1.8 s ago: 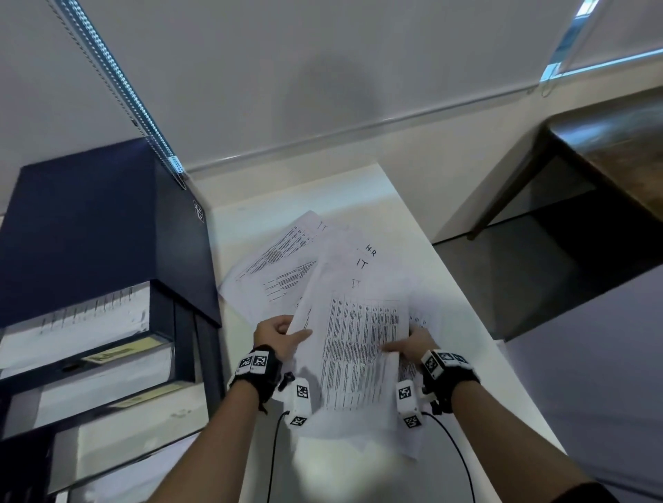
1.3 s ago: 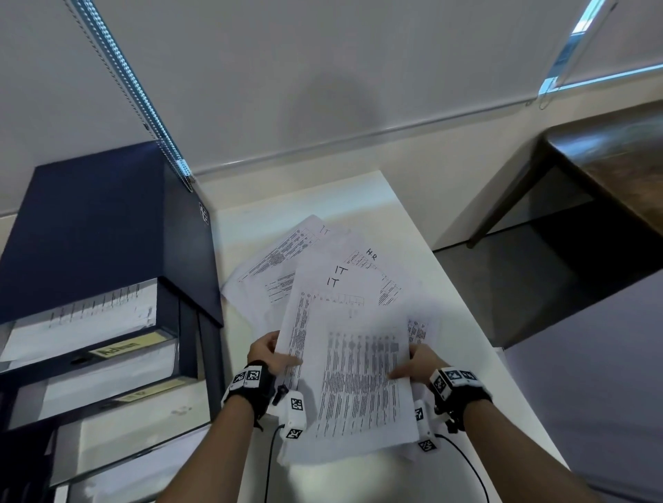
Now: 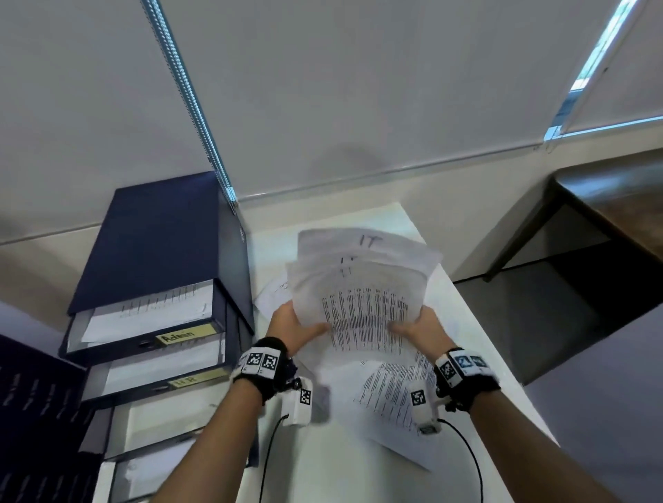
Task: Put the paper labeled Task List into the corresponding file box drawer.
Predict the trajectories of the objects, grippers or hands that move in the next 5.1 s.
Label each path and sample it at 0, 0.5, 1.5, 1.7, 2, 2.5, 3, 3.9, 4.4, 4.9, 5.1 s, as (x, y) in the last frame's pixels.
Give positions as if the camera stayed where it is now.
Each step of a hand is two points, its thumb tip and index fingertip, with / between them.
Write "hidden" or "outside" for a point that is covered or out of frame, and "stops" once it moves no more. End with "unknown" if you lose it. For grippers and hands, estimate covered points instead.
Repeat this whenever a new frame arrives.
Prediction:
stack of papers labeled IT: (359, 301) (340, 317) outside outside outside outside (177, 474) (179, 465) stops
paper labeled HR: (394, 299) (394, 299) (394, 299) (394, 299) (394, 299) (394, 299) (394, 299) (394, 299) (373, 365) (391, 394) (401, 374)
left hand: (329, 326)/(316, 311) (305, 328)/(296, 323) outside/(80, 471) outside outside outside/(113, 492) outside/(131, 475) (280, 406)/(287, 398) (331, 372)/(326, 359) (341, 371)/(328, 355) (342, 373)/(331, 351)
right hand: (387, 326)/(390, 316) (378, 335)/(382, 329) outside outside outside outside/(204, 499) (223, 485)/(218, 470) (342, 408)/(344, 399) (383, 365)/(418, 350) (417, 393)/(427, 374) (429, 367)/(442, 354)

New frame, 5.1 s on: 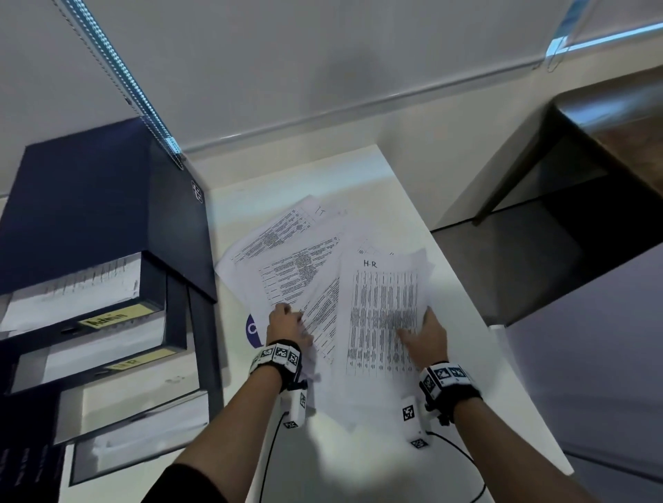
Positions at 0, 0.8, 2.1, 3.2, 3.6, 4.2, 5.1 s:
paper labeled HR: (381, 327) (385, 314) (278, 297) (113, 368) (139, 331) (100, 353) (100, 353)
stack of papers labeled Admin: (398, 322) (398, 322) (398, 322) (398, 322) (398, 322) (398, 322) (356, 324)
left hand: (310, 337)/(299, 315) (356, 312)/(330, 296) (221, 306)/(204, 284) outside (59, 374)/(72, 364) (152, 336)/(160, 332) (286, 329)/(287, 307)
right hand: (398, 328)/(414, 313) (398, 327)/(420, 320) (303, 297)/(315, 279) (104, 434)/(94, 419) (120, 347)/(121, 347) (310, 345)/(310, 317) (369, 325)/(390, 331)

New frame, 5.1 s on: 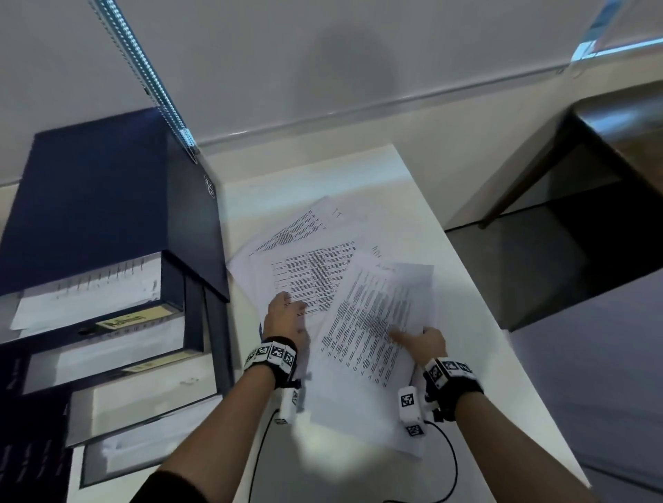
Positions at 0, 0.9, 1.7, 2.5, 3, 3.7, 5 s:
stack of papers labeled Admin: (368, 327) (390, 317) (371, 286) (120, 397) (4, 387) (65, 332) (87, 296)
left hand: (302, 331)/(302, 309) (361, 371)/(342, 390) (324, 304)/(321, 284) outside outside outside (287, 317)/(287, 304)
right hand: (388, 331)/(406, 338) (404, 331)/(423, 332) (390, 294)/(396, 285) (160, 350)/(149, 323) (56, 356)/(86, 338) (105, 355)/(99, 336) (361, 335)/(371, 324)

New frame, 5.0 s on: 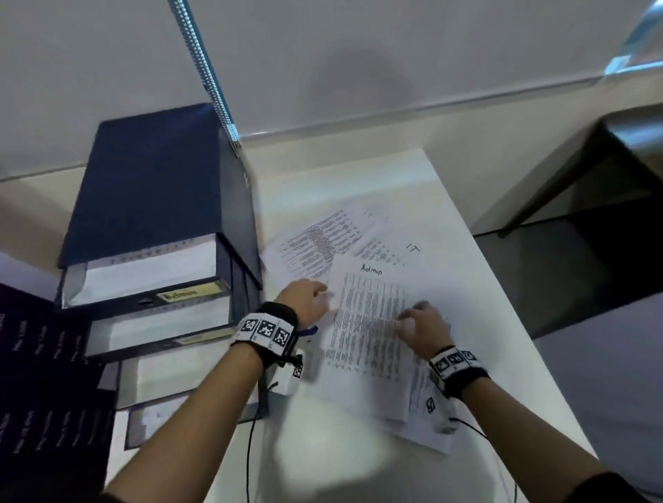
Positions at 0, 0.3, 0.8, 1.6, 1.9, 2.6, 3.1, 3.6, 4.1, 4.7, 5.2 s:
single paper labeled Admin: (365, 334) (399, 325) (513, 299) (440, 370) (437, 373) (281, 318) (100, 407) (86, 325) (134, 273) (152, 267) (152, 267)
single paper labeled IT: (388, 252) (388, 252) (388, 252) (330, 294) (334, 297) (299, 309) (275, 317) (275, 317) (275, 317) (316, 291) (263, 279)
left hand: (326, 302)/(324, 291) (361, 325)/(354, 318) (331, 308)/(306, 284) (297, 346)/(284, 332) (302, 350)/(298, 328) (232, 292)/(226, 269) (12, 395)/outside (46, 330)/(44, 315) (149, 283)/(168, 281) (152, 266)/(159, 260) (223, 287)/(215, 261)
right hand: (392, 326)/(400, 317) (391, 326)/(412, 320) (515, 314)/(537, 329) (461, 361)/(457, 361) (452, 358)/(456, 362) (335, 256)/(339, 229) (183, 327)/(180, 309) (164, 290)/(172, 270) (240, 241)/(239, 243) (340, 303)/(355, 293) (328, 284)/(331, 244)

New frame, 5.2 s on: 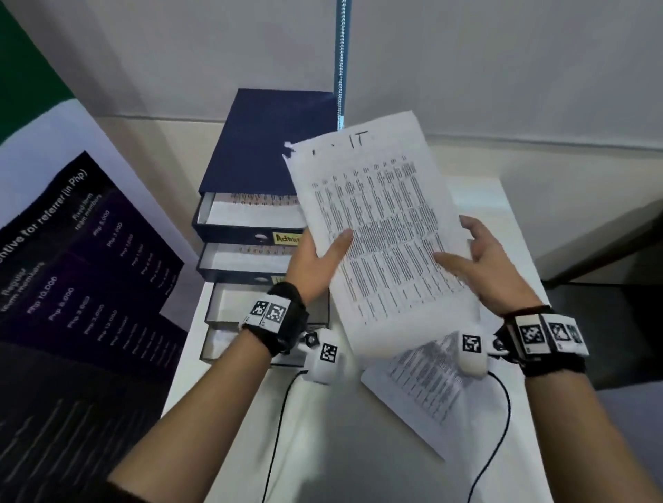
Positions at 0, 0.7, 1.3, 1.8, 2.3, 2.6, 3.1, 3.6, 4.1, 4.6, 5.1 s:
single paper labeled IT: (381, 236) (247, 412) (272, 361) (283, 343) (238, 346) (229, 352) stops
stack of papers labeled Task List: (420, 386) (420, 386) (420, 386) (420, 386) (420, 386) (438, 356) (467, 354) (481, 360) (483, 371) stops
left hand: (351, 233)/(338, 215) (202, 396)/(202, 381) (219, 385)/(216, 355) (235, 359)/(248, 352) (305, 350)/(306, 348) (384, 336)/(388, 328) (436, 325)/(427, 319) (454, 332)/(434, 322) (436, 324)/(415, 305) (428, 333)/(444, 324) (445, 328)/(421, 304)
right hand: (434, 255)/(443, 224) (289, 441)/(266, 415) (310, 370)/(306, 352) (304, 359)/(297, 347) (438, 367)/(470, 357) (449, 366)/(495, 336) (481, 354)/(489, 363) (497, 367)/(508, 361) (510, 376)/(515, 368) (493, 374)/(503, 370) (493, 374)/(503, 368)

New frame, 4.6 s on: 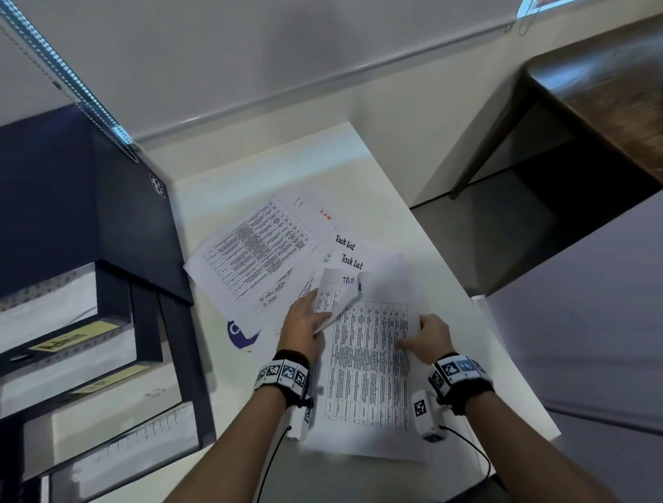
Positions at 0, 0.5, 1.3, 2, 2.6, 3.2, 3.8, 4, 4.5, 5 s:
stack of papers labeled Task List: (366, 361) (367, 360) (350, 293) (216, 340) outside (118, 444) (131, 388) (155, 382) (110, 412) (110, 412)
single paper labeled Task List: hidden hidden (333, 407) (333, 407) (333, 407) (333, 407) (333, 407) (333, 407) (329, 385) (360, 369)
left hand: (317, 336)/(329, 319) (332, 323)/(303, 305) (306, 289)/(303, 277) (101, 330)/(54, 299) outside outside (33, 460)/(39, 451) (59, 437)/(58, 431) (241, 362)/(246, 350) (300, 321)/(292, 302)
right hand: (394, 346)/(404, 334) (394, 346)/(403, 333) (383, 294)/(384, 275) (248, 317)/(261, 247) outside (103, 448)/(110, 420) (131, 396)/(127, 394) (193, 367)/(189, 364) (323, 368)/(324, 360) (382, 341)/(414, 318)

